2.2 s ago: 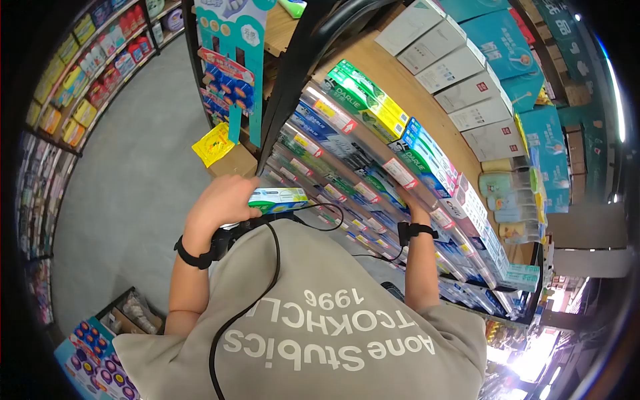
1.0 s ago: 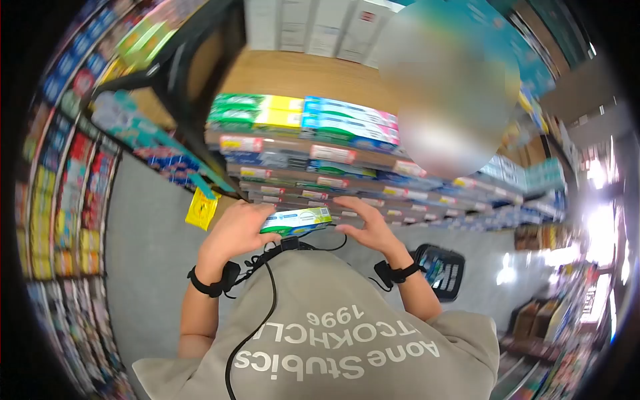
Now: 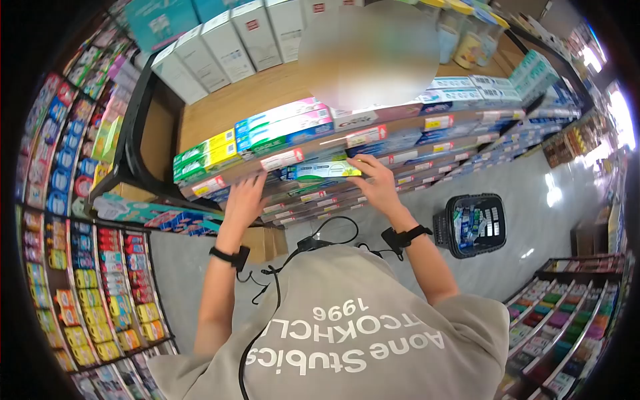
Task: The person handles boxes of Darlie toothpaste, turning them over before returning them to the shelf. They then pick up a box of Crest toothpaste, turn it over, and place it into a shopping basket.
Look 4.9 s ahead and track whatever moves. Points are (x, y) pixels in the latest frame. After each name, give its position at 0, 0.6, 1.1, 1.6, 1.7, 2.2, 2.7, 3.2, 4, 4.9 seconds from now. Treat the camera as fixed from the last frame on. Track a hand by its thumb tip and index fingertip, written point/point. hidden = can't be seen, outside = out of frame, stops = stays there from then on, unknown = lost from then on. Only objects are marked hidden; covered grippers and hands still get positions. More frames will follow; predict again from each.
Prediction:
green and white Darlie toothpaste box: (323, 170) (308, 166) (304, 170) (299, 171) (298, 171) (300, 170) (298, 171) (305, 165) (305, 165) hidden
left hand: (268, 198)/(262, 172) (270, 179)/(257, 169) (272, 179)/(261, 167) (271, 179)/(261, 165) (271, 179)/(262, 165) (270, 180)/(264, 164) (273, 180)/(265, 163) (275, 204)/(269, 172) (338, 166)/(330, 143) (374, 206)/(376, 168)
right hand: (351, 180)/(351, 160) (338, 165)/(338, 153) (333, 162)/(336, 152) (289, 176)/(296, 157) (287, 176)/(293, 157) (289, 177)/(292, 159) (292, 177)/(294, 157) (312, 194)/(309, 173) (398, 247)/(399, 242) (445, 249)/(444, 244)

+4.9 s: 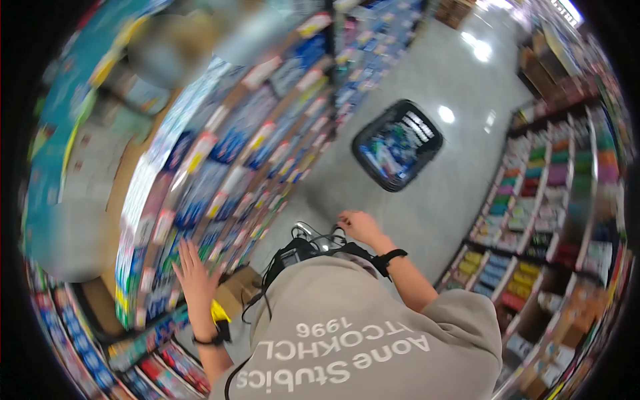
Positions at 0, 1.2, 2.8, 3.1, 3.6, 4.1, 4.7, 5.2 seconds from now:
blue and white Crest toothpaste box: hidden (381, 138) (385, 142) (305, 182) (268, 225) (341, 232) (343, 295) (311, 342)
left hand: (218, 262)/(191, 238) (316, 152)/(313, 144) (293, 231)/(291, 230) (283, 267)/(279, 260) (311, 263)/(282, 240) (313, 260)/(296, 243) (313, 308)/(299, 299) (308, 362)/(291, 353)
right hand: (341, 225)/(340, 218) (389, 175)/(388, 179) (387, 166)/(388, 162) (336, 193)/(331, 190) (305, 256)/(282, 227) (377, 172)/(355, 159) (364, 231)/(354, 225) (323, 309)/(315, 298)

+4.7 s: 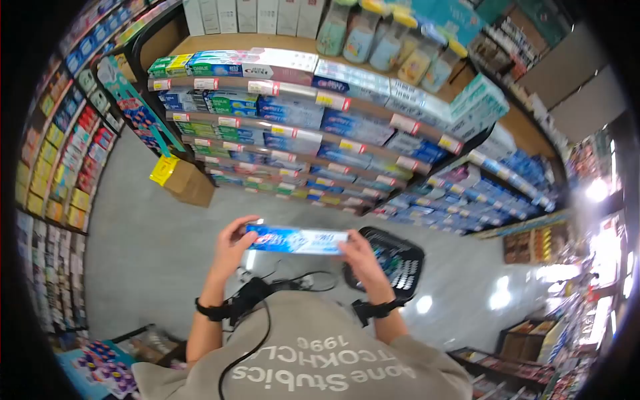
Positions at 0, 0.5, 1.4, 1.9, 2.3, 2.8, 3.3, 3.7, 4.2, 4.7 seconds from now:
blue and white Crest toothpaste box: (297, 241) (209, 251) (182, 248) (285, 246) (338, 241) (385, 274) (404, 282) (392, 280) (381, 272) (323, 223)
left hand: (255, 233)/(256, 219) (183, 258)/(184, 240) (173, 262)/(172, 249) (236, 247)/(227, 219) outside (470, 388)/(467, 363) (468, 374)/(462, 360) (473, 356)/(462, 362) (469, 369)/(463, 354) (292, 187)/(305, 156)
right hand: (339, 244)/(336, 237) (251, 247)/(254, 238) (226, 251)/(230, 242) (324, 255)/(326, 241) (373, 253)/(373, 244) (355, 275)/(358, 267) (364, 284)/(368, 276) (356, 282)/(360, 269) (349, 275)/(354, 260) (337, 240)/(345, 231)

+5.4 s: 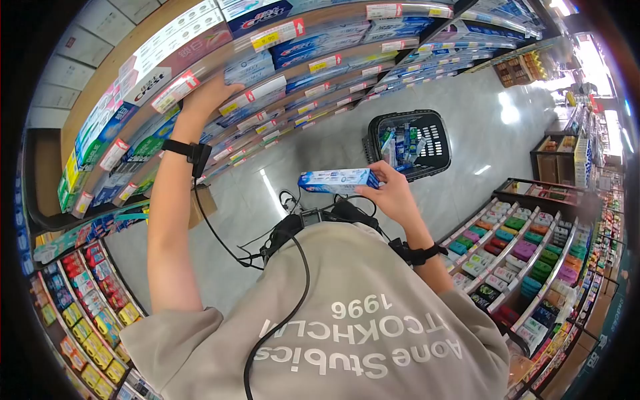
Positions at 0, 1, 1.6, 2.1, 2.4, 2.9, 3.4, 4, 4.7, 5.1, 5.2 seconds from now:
blue and white Crest toothpaste box: (338, 181) (345, 161) (348, 156) (312, 144) (292, 137) (232, 80) (239, 78) stops
left hand: (241, 86)/(223, 58) (233, 74)/(220, 70) (234, 71)/(224, 66) (283, 160)/(282, 129) (278, 159)/(273, 131) (220, 102)/(218, 86) (232, 90)/(228, 68) (226, 74)/(213, 69) (227, 72)/(218, 73) stops
right hand: (359, 188)/(368, 173) (362, 170)/(370, 155) (365, 164)/(373, 151) (344, 148)/(345, 128) (326, 138)/(321, 113) (357, 138)/(351, 115) (355, 161)/(349, 144) (351, 172)/(348, 165) (356, 171)/(352, 163) (356, 175)/(353, 168) (357, 175)/(353, 169)

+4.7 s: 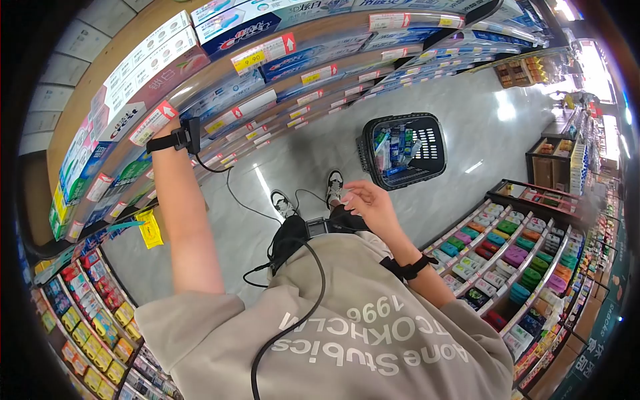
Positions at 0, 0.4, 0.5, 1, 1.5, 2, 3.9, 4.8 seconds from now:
slim white and light blue toothpaste box: hidden hidden hidden hidden hidden hidden (380, 144) (398, 168)
left hand: (211, 86)/(203, 85) (211, 87)/(202, 87) (210, 87)/(201, 88) (210, 86)/(202, 88) (250, 122)/(229, 94) (260, 215)/(251, 191) (393, 181)/(387, 177) (445, 336)/(451, 320)
right hand: (349, 199)/(345, 188) (349, 202)/(346, 193) (350, 202)/(346, 194) (347, 202)/(344, 195) (355, 189)/(350, 184) (397, 171)/(394, 169) (373, 160)/(376, 159) (403, 168)/(399, 159)

